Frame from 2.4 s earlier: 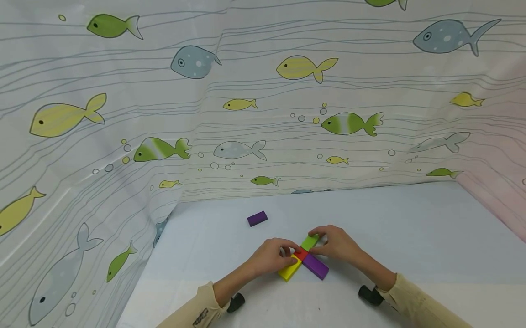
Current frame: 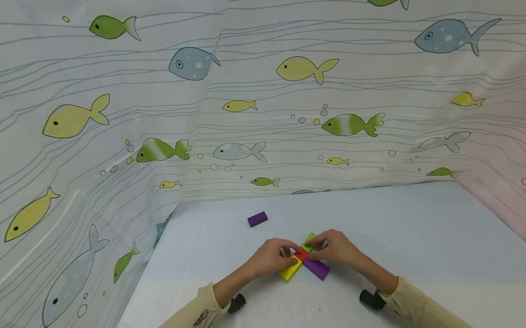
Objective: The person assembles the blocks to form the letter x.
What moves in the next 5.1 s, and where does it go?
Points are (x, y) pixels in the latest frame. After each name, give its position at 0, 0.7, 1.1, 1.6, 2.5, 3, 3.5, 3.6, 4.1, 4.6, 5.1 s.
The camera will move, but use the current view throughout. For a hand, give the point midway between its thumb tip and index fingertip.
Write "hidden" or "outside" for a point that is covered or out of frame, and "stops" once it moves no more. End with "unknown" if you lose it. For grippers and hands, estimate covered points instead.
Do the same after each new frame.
left hand: (295, 259) (295, 259) (286, 248) (268, 235) (254, 224) stops

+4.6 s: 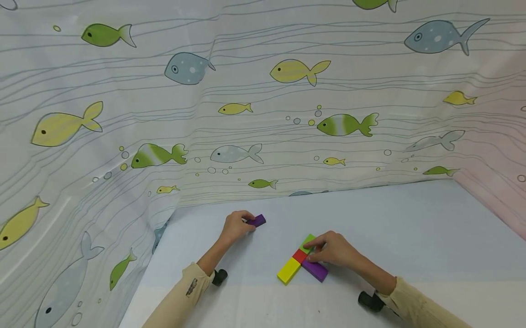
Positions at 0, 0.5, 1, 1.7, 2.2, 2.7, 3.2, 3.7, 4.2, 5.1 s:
dark purple rectangular block: (256, 221) (257, 222) (257, 224) (261, 226) (265, 229) (270, 230) (276, 238) (280, 245) (283, 248) (285, 248)
left hand: (250, 225) (250, 225) (250, 226) (254, 229) (257, 232) (262, 234) (268, 240) (273, 247) (275, 251) (277, 250)

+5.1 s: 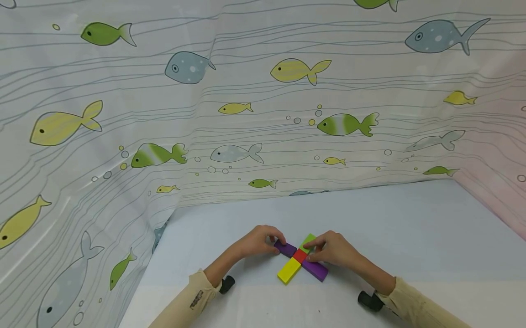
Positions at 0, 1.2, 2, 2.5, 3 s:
left hand: (277, 250) (285, 259) (288, 263) stops

